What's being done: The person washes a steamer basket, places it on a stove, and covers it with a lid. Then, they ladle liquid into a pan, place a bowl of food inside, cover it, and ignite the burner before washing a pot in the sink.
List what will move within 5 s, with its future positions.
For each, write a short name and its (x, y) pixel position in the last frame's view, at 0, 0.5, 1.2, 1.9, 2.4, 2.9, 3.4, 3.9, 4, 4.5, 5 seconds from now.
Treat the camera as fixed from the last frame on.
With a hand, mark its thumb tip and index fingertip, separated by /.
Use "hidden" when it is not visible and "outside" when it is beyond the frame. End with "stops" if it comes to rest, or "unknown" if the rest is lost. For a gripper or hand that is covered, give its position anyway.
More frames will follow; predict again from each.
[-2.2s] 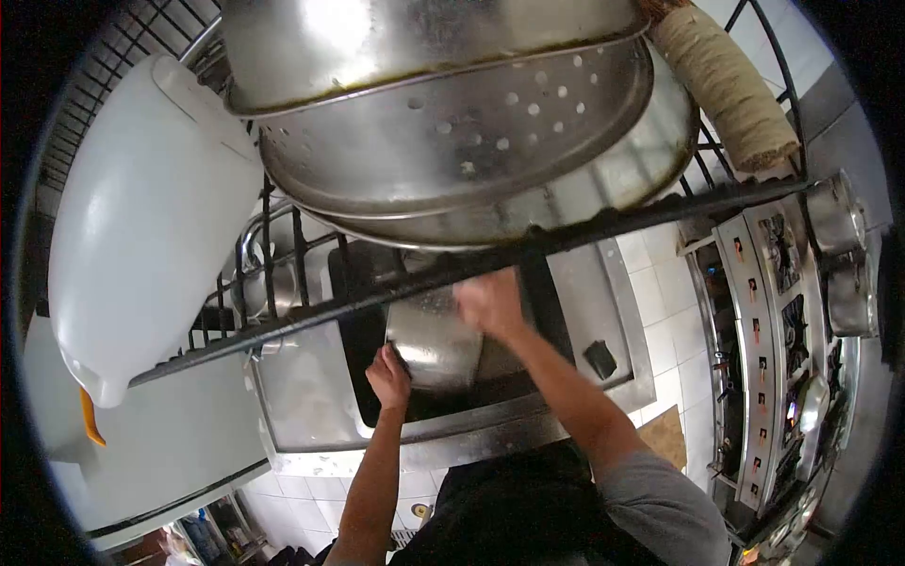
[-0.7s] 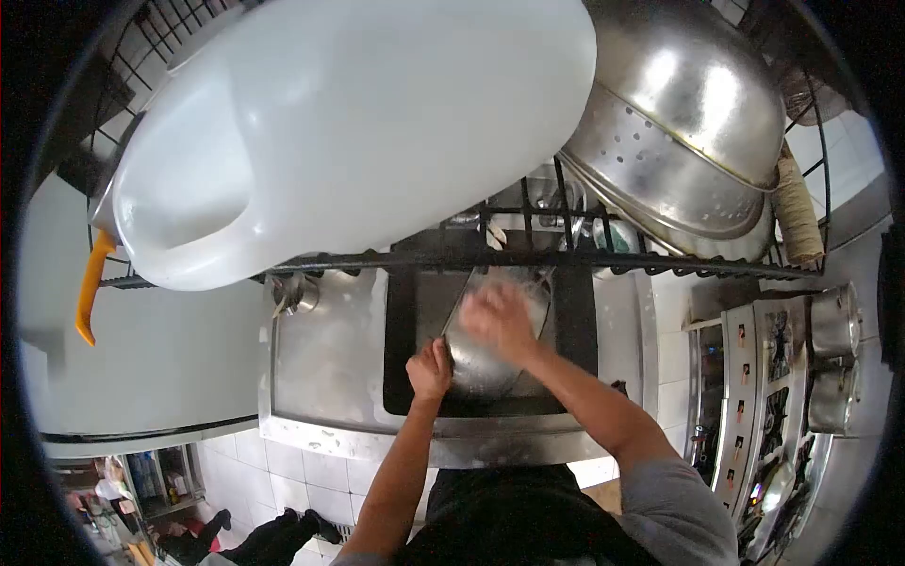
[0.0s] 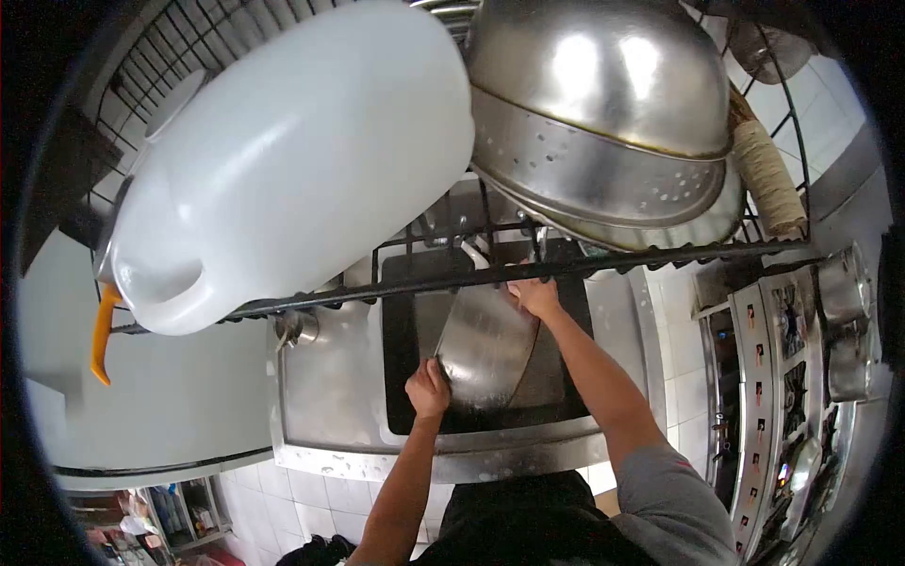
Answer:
large stainless steel pot: (488, 342) (486, 341) (485, 344) (490, 346) (516, 355) (510, 340) (512, 345) (508, 365) (507, 374) (513, 349) (511, 349)
small pinkish scrubbing cloth: hidden hidden (488, 289) (504, 336) (508, 350) (500, 327) hidden hidden hidden hidden (540, 301)
left hand: (433, 361)/(436, 369) (431, 359)/(433, 371) (434, 359)/(434, 372) (480, 254)/(461, 255) (478, 318)/(468, 303) (473, 305)/(472, 301) (474, 319)/(463, 321) (474, 326)/(459, 323) (474, 325)/(462, 319) (472, 324)/(460, 318) (472, 317)/(461, 314)
right hand: (504, 293)/(505, 286) (498, 273)/(510, 265) (481, 291)/(495, 287) (497, 359)/(499, 334) (503, 363)/(510, 340) (505, 333)/(513, 317) (525, 285)/(526, 283) (492, 285)/(499, 271) (506, 317)/(513, 293) (539, 304)/(540, 295) (534, 295)/(543, 286)

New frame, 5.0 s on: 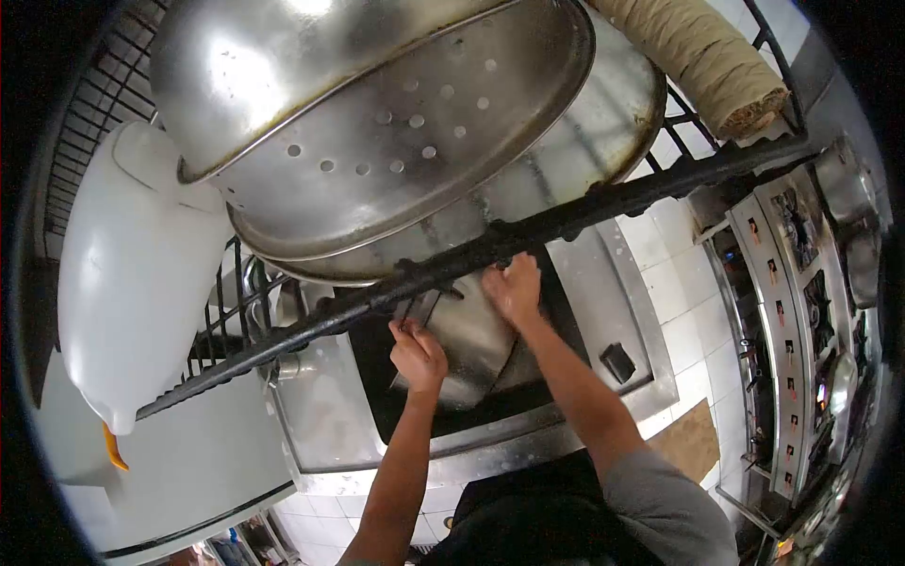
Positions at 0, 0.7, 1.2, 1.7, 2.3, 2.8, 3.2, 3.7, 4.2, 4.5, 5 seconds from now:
large stainless steel pot: (468, 342) (467, 321) (461, 323) (458, 333) (463, 340) (478, 352) (499, 351) (456, 347) (449, 360) (454, 359) (450, 351)
small pinkish scrubbing cloth: (495, 280) (485, 342) (524, 283) (480, 293) (473, 300) (521, 330) (538, 327) (424, 357) (417, 340) (427, 347) (432, 339)
left hand: (415, 321)/(407, 318) (448, 256)/(437, 256) (451, 255)/(433, 248) (451, 248)/(455, 251) (443, 270)/(441, 276) (500, 270)/(497, 285) (495, 346)/(502, 323) (385, 362)/(385, 373) (381, 360)/(390, 373) (394, 355)/(400, 364) (394, 368)/(388, 377)
right hand: (486, 276)/(494, 263) (487, 336)/(490, 336) (511, 288)/(517, 289) (475, 298)/(481, 287) (472, 307)/(465, 284) (519, 337)/(524, 320) (535, 326)/(541, 312) (425, 372)/(415, 355) (419, 348)/(414, 334) (423, 362)/(425, 345) (420, 352)/(424, 340)

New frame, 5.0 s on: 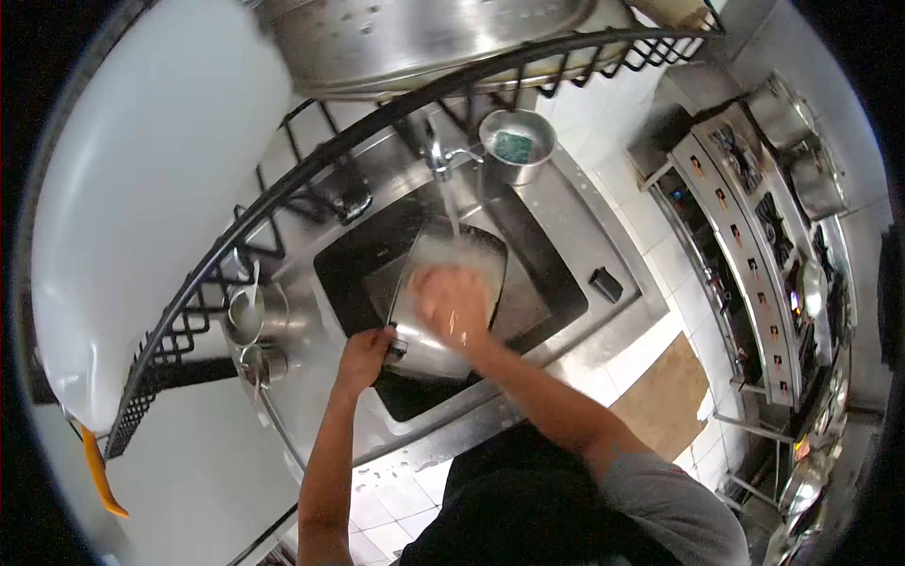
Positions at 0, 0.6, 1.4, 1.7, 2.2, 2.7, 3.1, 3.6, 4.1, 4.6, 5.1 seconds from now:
large stainless steel pot: (447, 303) (448, 295) (449, 297) (453, 304) (453, 295) (453, 294) (445, 300) (479, 294) (498, 285) (485, 284) (476, 286)
small pinkish scrubbing cloth: (431, 287) (475, 285) (465, 207) (415, 278) (438, 264) (412, 291) (447, 222) (490, 314) (515, 278) (502, 250) (486, 232)
left hand: (394, 331)/(388, 345) (401, 280)/(399, 301) (402, 282)/(397, 292) (399, 290)/(401, 302) (400, 285)/(398, 301) (398, 287)/(400, 300) (395, 284)/(395, 298) (466, 211)/(455, 217) (468, 227)/(457, 240) (467, 224)/(456, 251) (458, 219)/(444, 233)
right hand: (422, 303)/(423, 291) (472, 284)/(476, 278) (442, 223)/(444, 221) (419, 289)/(411, 274) (436, 271)/(433, 260) (413, 300)/(412, 278) (435, 239)/(438, 225) (480, 339)/(482, 309) (513, 287)/(514, 266) (501, 244)/(494, 231) (484, 236)/(483, 228)

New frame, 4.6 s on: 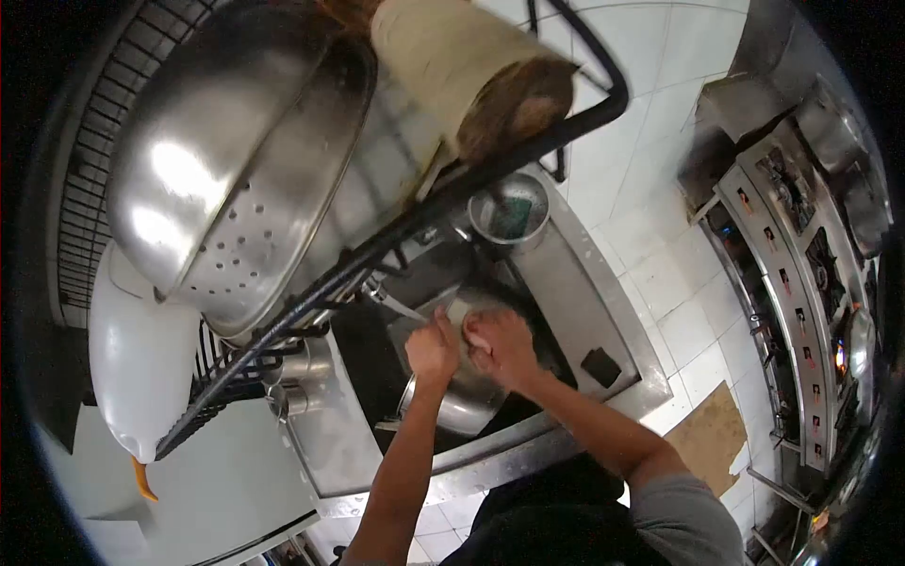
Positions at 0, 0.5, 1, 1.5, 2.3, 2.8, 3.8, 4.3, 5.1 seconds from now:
large stainless steel pot: (461, 366) (458, 364) (457, 364) (457, 364) (450, 372) (456, 365) (454, 364) (454, 369) (425, 371)
small pinkish scrubbing cloth: (478, 335) (467, 314) (490, 303) (481, 286) (424, 384) (411, 393) (426, 363) (483, 300) (476, 325)
left hand: (443, 310)/(439, 330) (441, 299)/(431, 310) (441, 299)/(431, 311) (436, 300)/(437, 310) (396, 354)/(410, 362) (393, 366)/(410, 375) (398, 389)/(408, 402) (444, 313)/(435, 325) (398, 349)/(404, 341)
right hand: (476, 330)/(472, 315) (463, 319)/(467, 308) (482, 315)/(486, 297) (476, 294)/(479, 289) (424, 393)/(420, 378) (415, 393)/(400, 382) (428, 379)/(418, 362) (478, 300)/(482, 291) (472, 326)/(476, 309)

